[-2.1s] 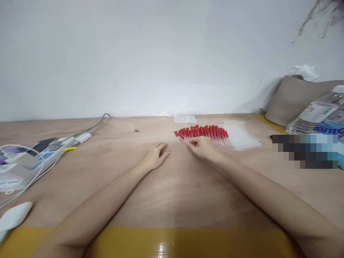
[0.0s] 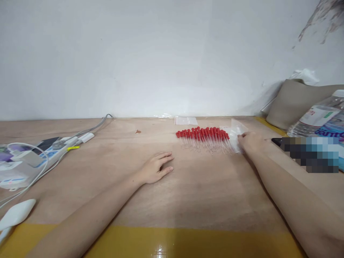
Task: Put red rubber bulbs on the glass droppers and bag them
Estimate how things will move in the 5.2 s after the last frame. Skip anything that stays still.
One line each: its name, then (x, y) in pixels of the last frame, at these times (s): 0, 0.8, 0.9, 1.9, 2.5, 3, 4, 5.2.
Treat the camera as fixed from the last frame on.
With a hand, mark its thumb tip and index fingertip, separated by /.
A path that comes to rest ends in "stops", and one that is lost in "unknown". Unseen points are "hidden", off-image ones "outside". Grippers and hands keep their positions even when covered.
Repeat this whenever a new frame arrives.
clear zip bag: (237, 135) (172, 168) (172, 170) (184, 168) (184, 168) (185, 165) (185, 163) (188, 162)
glass dropper with red bulb: hidden hidden hidden hidden hidden (208, 134) (185, 165) (187, 167)
left hand: (172, 168)/(175, 158) (166, 162)/(172, 159) (164, 163)/(171, 165) (174, 176)/(178, 158) (174, 175)/(179, 162) (172, 174)/(178, 162) (175, 176)/(178, 157) (172, 172)/(178, 165)
right hand: (241, 135)/(242, 137) (191, 153)/(192, 152) (189, 158)/(190, 152) (197, 193)/(184, 179) (198, 126)/(202, 127) (211, 120)/(212, 121) (196, 166)/(193, 166) (223, 126)/(226, 128)

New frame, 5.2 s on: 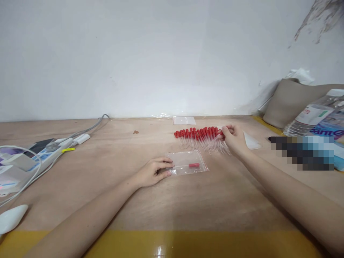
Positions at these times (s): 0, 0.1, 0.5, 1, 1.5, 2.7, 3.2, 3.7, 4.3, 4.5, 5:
glass dropper with red bulb: (214, 140) (214, 144) (208, 157) (190, 164) (185, 166) stops
glass dropper with red bulb: hidden hidden hidden hidden hidden (205, 155) (194, 159) (185, 163) stops
right hand: (221, 126)/(224, 128) (221, 130)/(224, 133) (217, 145)/(219, 148) (200, 161)/(200, 159) (207, 136)/(205, 135) (215, 143)/(217, 147) (203, 159)/(202, 157) (195, 161)/(195, 158) (197, 131)/(197, 131) (193, 128)/(194, 131) (219, 129)/(222, 132)

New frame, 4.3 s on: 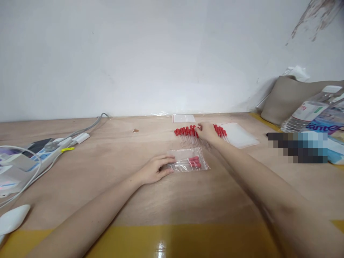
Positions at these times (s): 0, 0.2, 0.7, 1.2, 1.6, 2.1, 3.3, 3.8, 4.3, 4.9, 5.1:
glass dropper with red bulb: hidden hidden (216, 136) (194, 155) (186, 156) (186, 156) hidden hidden hidden hidden hidden
glass dropper with red bulb: hidden hidden hidden hidden hidden (207, 130) (201, 151) (187, 156) (186, 154) hidden hidden
right hand: (197, 128)/(197, 128) (193, 126)/(194, 128) (219, 126)/(222, 128) (202, 153)/(204, 152) (199, 151)/(198, 154) (203, 125)/(204, 125) (211, 145)/(214, 146) (197, 153)/(198, 151) (196, 152)/(198, 152) (200, 150)/(203, 155) (195, 161)/(201, 158)

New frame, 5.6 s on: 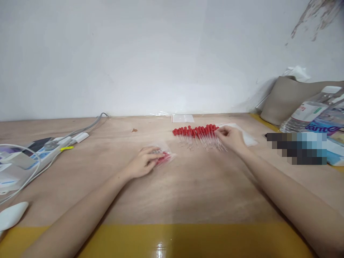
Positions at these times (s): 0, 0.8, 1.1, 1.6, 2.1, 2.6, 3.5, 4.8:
clear zip bag: (160, 157) (142, 139) stops
clear zip bag: (243, 135) (227, 134) (179, 173) (176, 167) (178, 166) (180, 165) (180, 165) (177, 163)
glass dropper with red bulb: hidden hidden hidden hidden hidden hidden (203, 150) (183, 163)
left hand: (157, 160)/(166, 156) (142, 148)/(147, 140) (167, 159)/(172, 153) (165, 163)/(172, 159) (175, 177)/(176, 168) (175, 179)/(179, 164) (174, 178)/(178, 164) (175, 176)/(178, 157)
right hand: (216, 133)/(216, 134) (219, 130)/(222, 135) (175, 156)/(179, 162) (206, 139)/(206, 140) (197, 132)/(196, 132) (197, 132)/(197, 132) (211, 139)/(214, 138) (195, 165)/(196, 160)

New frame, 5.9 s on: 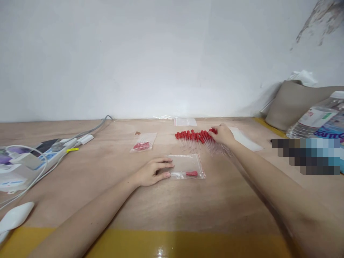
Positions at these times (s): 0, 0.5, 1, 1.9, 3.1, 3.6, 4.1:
glass dropper with red bulb: hidden (217, 137) (198, 156) (183, 168) stops
glass dropper with red bulb: hidden hidden hidden hidden (192, 159) (183, 165) (183, 165)
left hand: (170, 175)/(176, 166) (170, 176)/(176, 166) (172, 173)/(176, 160) (171, 173)/(176, 164) (172, 173)/(176, 159) (170, 173)/(176, 164) (170, 173)/(176, 164)
right hand: (210, 131)/(211, 130) (217, 128)/(221, 125) (206, 151)/(210, 148) (204, 132)/(204, 131) (197, 160)/(200, 157) (206, 136)/(204, 136) (206, 129)/(207, 128)

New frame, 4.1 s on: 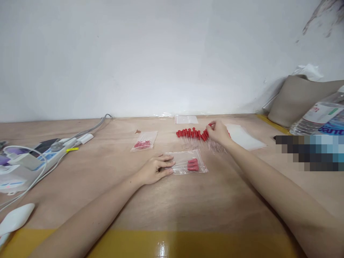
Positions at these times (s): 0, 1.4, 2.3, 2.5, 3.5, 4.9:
glass dropper with red bulb: (209, 135) (187, 160) (185, 161) stops
glass dropper with red bulb: hidden hidden hidden hidden (195, 155) (184, 158)
left hand: (172, 172)/(177, 163) (174, 172)/(177, 156) (174, 172)/(179, 162) (174, 172)/(179, 162) (174, 172)/(177, 155) (174, 172)/(178, 157)
right hand: (208, 127)/(209, 125) (195, 156)/(197, 155) (201, 141)/(201, 135) (201, 142)/(201, 134) (203, 151)/(204, 150) (195, 153)/(201, 157)

